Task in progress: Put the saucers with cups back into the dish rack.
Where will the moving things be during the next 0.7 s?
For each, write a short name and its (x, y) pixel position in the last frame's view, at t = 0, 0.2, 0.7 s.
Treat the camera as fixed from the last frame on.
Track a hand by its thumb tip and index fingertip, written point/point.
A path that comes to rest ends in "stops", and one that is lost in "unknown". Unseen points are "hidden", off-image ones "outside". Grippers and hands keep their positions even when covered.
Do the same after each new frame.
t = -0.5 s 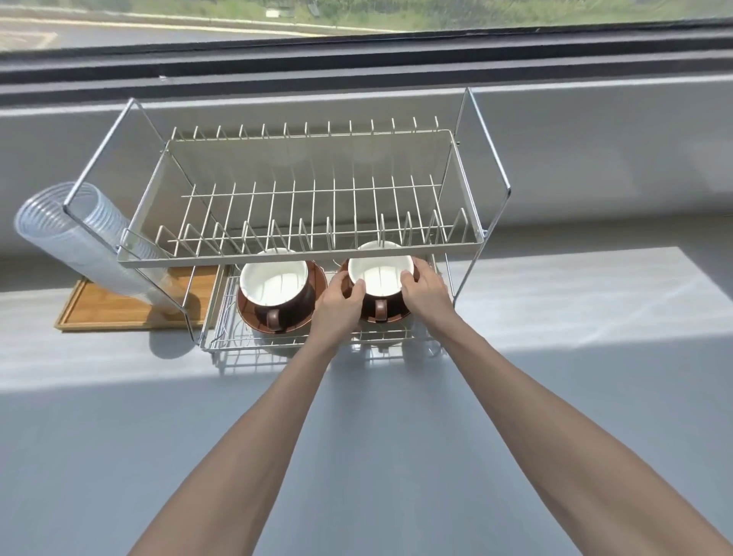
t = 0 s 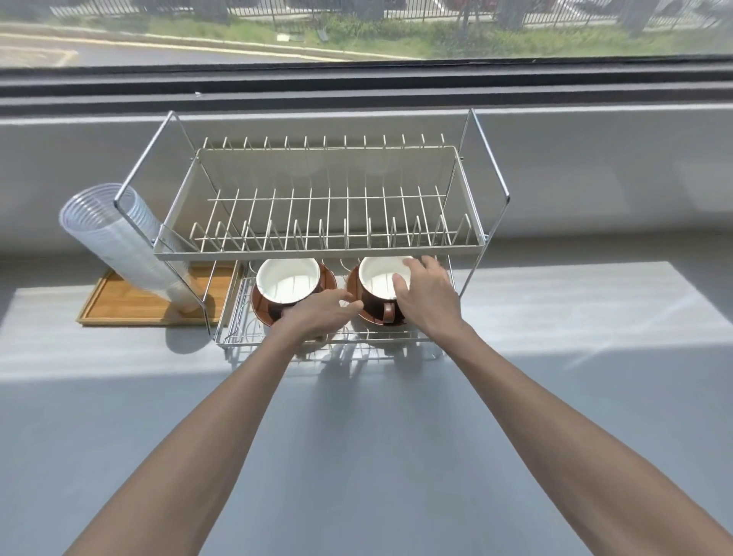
left hand: (361, 300)/(354, 299) (328, 290)/(325, 288) (264, 274)/(251, 264)
right hand: (401, 274)/(408, 260) (370, 274)/(370, 272) (312, 267)/(329, 267)

